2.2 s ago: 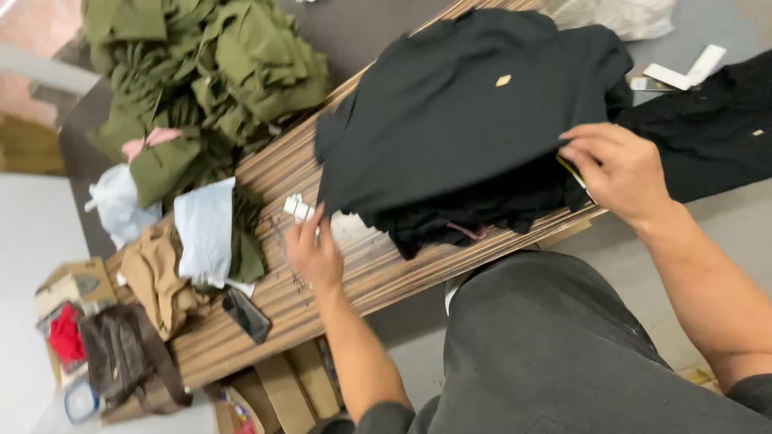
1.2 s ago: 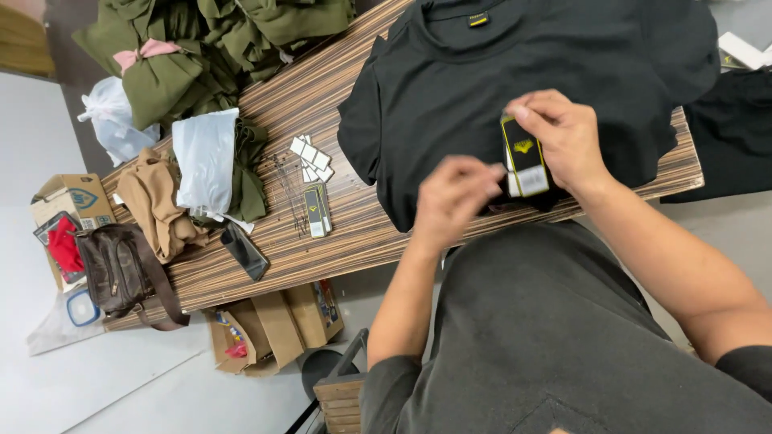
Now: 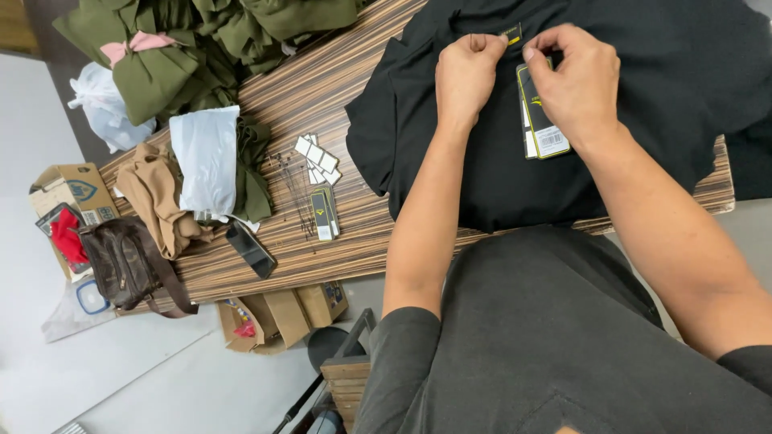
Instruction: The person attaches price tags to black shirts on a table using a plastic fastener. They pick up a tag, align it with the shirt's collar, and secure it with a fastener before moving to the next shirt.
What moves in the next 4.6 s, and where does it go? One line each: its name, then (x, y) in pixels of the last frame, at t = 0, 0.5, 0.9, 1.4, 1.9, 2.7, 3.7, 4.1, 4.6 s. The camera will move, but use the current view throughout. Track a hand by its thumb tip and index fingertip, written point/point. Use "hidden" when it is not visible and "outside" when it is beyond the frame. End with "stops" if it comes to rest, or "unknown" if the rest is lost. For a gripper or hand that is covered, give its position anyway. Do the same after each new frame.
black and yellow price tag: (542, 113) (535, 101) (540, 111) (527, 100) (530, 130) (522, 126) stops
left hand: (504, 38)/(503, 56) (500, 42)/(501, 50) (498, 45)/(500, 55) (498, 48)/(500, 59) (498, 51)/(499, 61) (497, 57)/(476, 44) (485, 68)/(486, 64) (491, 63)/(494, 57) (485, 67)/(478, 49)
right hand: (532, 50)/(532, 51) (549, 30)/(529, 31) (542, 46)/(547, 42) (546, 55)/(544, 62) (536, 46)/(533, 32) (516, 39)/(525, 51) (518, 30)/(516, 58) (516, 35)/(514, 59) (513, 41)/(518, 57)

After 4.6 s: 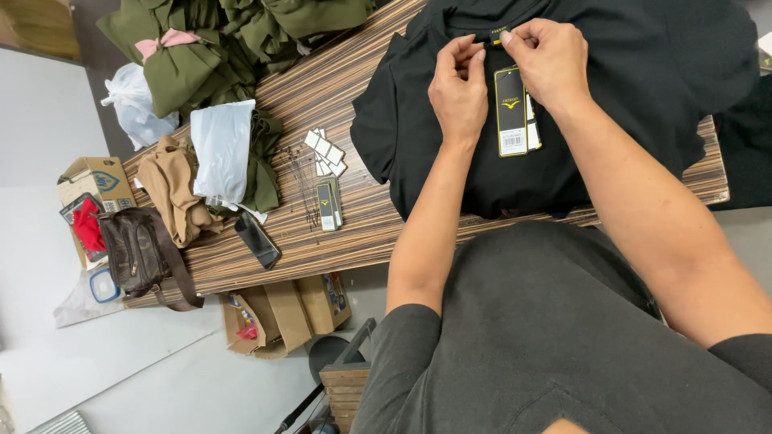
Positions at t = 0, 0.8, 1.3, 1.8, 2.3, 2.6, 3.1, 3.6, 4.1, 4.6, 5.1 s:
left hand: (477, 55)/(471, 38) (491, 47)/(484, 40) (509, 26)/(508, 13) (524, 27)/(521, 35) (515, 30)/(519, 37) (516, 32)/(522, 39) (516, 32)/(521, 35) (514, 33)/(516, 32) (520, 35)/(515, 22) (524, 36)/(531, 28) (529, 32)/(534, 28)
right hand: (504, 33)/(510, 49) (519, 7)/(522, 34) (526, 9)/(527, 28) (534, 8)/(535, 26) (601, 25)/(612, 32) (549, 50)/(563, 65) (573, 52)/(564, 54) (552, 51)/(561, 59) (545, 51)/(550, 46) (542, 41)/(543, 41) (540, 37)/(539, 36)

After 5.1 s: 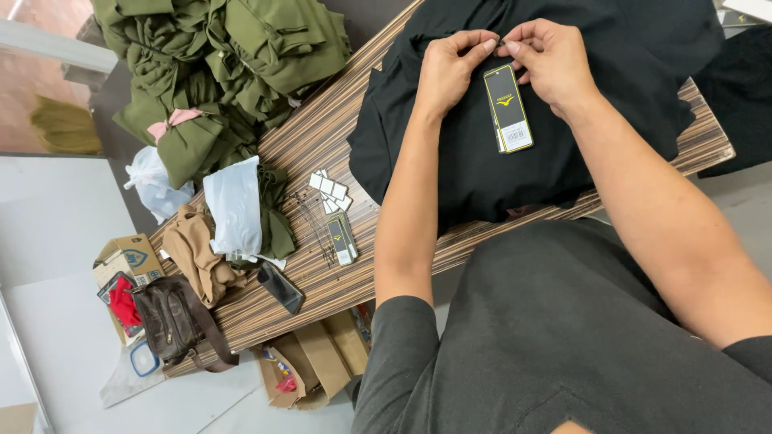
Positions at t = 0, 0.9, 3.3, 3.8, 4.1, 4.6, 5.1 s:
black T-shirt: (531, 106) (531, 106) outside outside outside outside outside
left hand: (493, 42)/(497, 38) (501, 55)/(502, 56) (729, 245)/(707, 223) outside outside (698, 257)/(694, 255) (518, 204)/(512, 194)
right hand: (506, 44)/(504, 43) (503, 47)/(522, 36) unknown

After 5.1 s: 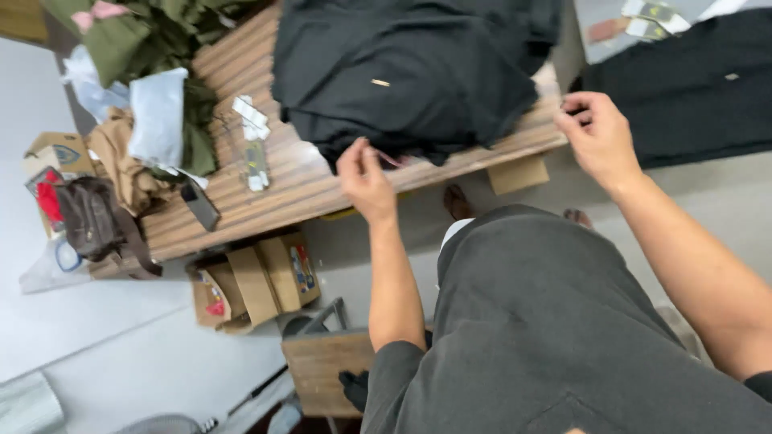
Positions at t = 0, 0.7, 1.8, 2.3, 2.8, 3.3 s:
black T-shirt: (410, 70) (404, 59) (411, 146) (281, 52) (405, 79) (426, 107)
left hand: (365, 151)/(363, 142) (268, 88)/(273, 89) (131, 126)/(106, 121) (13, 25)/outside (253, 157)/(238, 143) (297, 183)/(293, 179)
right hand: (560, 118)/(567, 107) (460, 136)/(478, 148) (212, 186)/(219, 182) unknown

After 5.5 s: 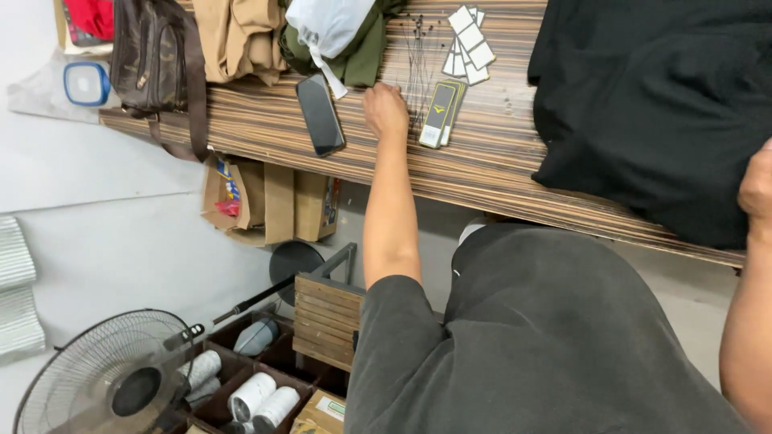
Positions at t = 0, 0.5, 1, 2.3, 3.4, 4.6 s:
black and yellow price tag: (439, 113) (439, 113) (439, 113) (440, 110) (502, 105) outside
white label card: (472, 36) (472, 36) (472, 36) (486, 20) (521, 108) hidden
left hand: (396, 87)/(387, 93) (382, 87)/(386, 75) (447, 90)/(422, 96) (449, 112)/(426, 115) (507, 103)/(500, 108) outside

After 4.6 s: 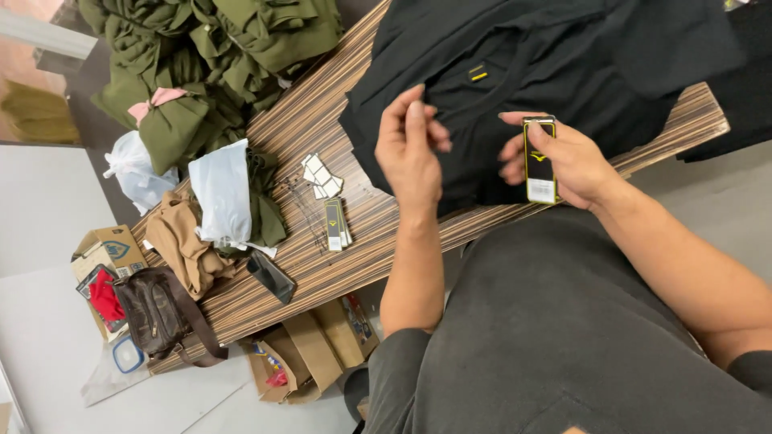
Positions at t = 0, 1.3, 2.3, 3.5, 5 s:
black and yellow price tag: (540, 159) (555, 174) (547, 171) (522, 120) (536, 119)
left hand: (422, 107)/(427, 91) (524, 161)/(519, 137) (530, 161)/(508, 121) (448, 108)/(435, 104) (480, 85)/(476, 88)
right hand: (528, 129)/(504, 118) (570, 143)/(532, 175) (536, 143)/(524, 152) (513, 63)/(516, 66) (486, 75)/(502, 71)

